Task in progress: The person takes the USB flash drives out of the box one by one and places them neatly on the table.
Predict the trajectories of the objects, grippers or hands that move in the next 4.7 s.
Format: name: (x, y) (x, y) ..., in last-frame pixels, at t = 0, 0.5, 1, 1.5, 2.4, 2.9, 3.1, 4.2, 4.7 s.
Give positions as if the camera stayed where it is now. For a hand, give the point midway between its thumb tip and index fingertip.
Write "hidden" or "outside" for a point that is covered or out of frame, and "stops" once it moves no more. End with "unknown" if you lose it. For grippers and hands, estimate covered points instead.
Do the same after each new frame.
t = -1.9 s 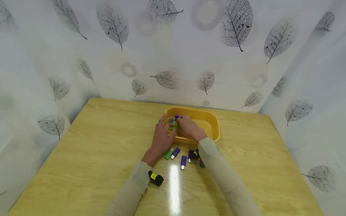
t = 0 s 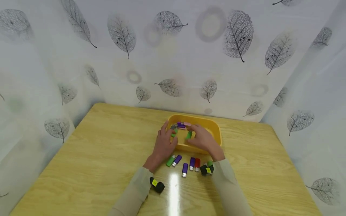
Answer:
green USB flash drive: (189, 136) (195, 146) (207, 155) (227, 157) (229, 164) stops
right hand: (187, 135) (193, 148) (205, 156) (225, 158) (226, 165) (225, 157) (220, 146) (177, 133) (176, 133)

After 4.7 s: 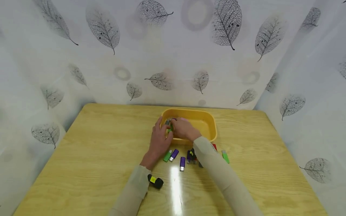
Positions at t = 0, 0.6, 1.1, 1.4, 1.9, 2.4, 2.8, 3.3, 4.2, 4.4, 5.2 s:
green USB flash drive: (169, 131) (169, 131) (169, 131) (169, 131) (172, 129) (173, 129) (173, 129) (179, 126) (189, 133) (191, 135) (210, 141)
right hand: (170, 128) (170, 130) (168, 130) (169, 132) (174, 135) (169, 133) (171, 133) (178, 128) (186, 133) (189, 136) (208, 142)

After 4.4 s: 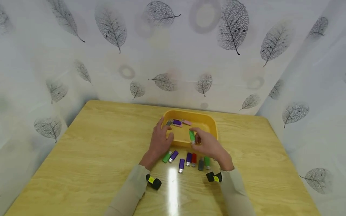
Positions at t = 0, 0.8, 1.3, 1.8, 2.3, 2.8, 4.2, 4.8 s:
green USB flash drive: (192, 137) (211, 144) (213, 146) (214, 151) (209, 160) (208, 160) (205, 167) (204, 170)
right hand: (190, 138) (209, 145) (209, 147) (210, 154) (206, 164) (204, 164) (202, 167) (201, 169)

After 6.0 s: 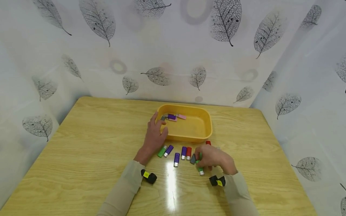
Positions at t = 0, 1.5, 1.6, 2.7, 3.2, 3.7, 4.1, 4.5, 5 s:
pink USB flash drive: (172, 120) (172, 120) (172, 120) hidden hidden hidden hidden (173, 123) (174, 128)
right hand: (197, 165) (192, 145) (191, 143) (165, 127) (164, 124) (168, 122) (170, 124) (171, 127) (173, 128)

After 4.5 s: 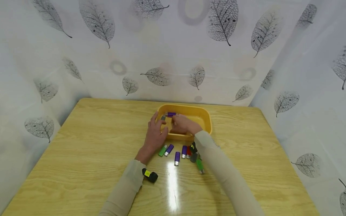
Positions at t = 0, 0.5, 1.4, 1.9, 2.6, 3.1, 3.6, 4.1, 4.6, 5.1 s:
pink USB flash drive: (173, 122) (174, 127) (175, 128) (175, 128) (175, 128) (181, 123) (184, 137) (185, 148) (183, 162) (181, 163)
right hand: (171, 127) (173, 127) (173, 129) (173, 129) (173, 129) (179, 124) (182, 138) (183, 151) (182, 162) (180, 162)

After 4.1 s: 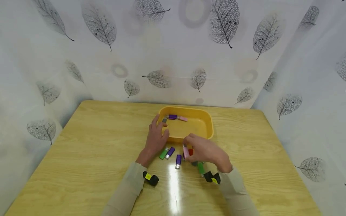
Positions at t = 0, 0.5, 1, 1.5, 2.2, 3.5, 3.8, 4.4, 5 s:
pink USB flash drive: (186, 151) (184, 165) stops
right hand: (184, 154) (184, 165) (181, 165) (181, 165) (181, 166) (177, 131) (173, 127) (168, 128) (168, 129)

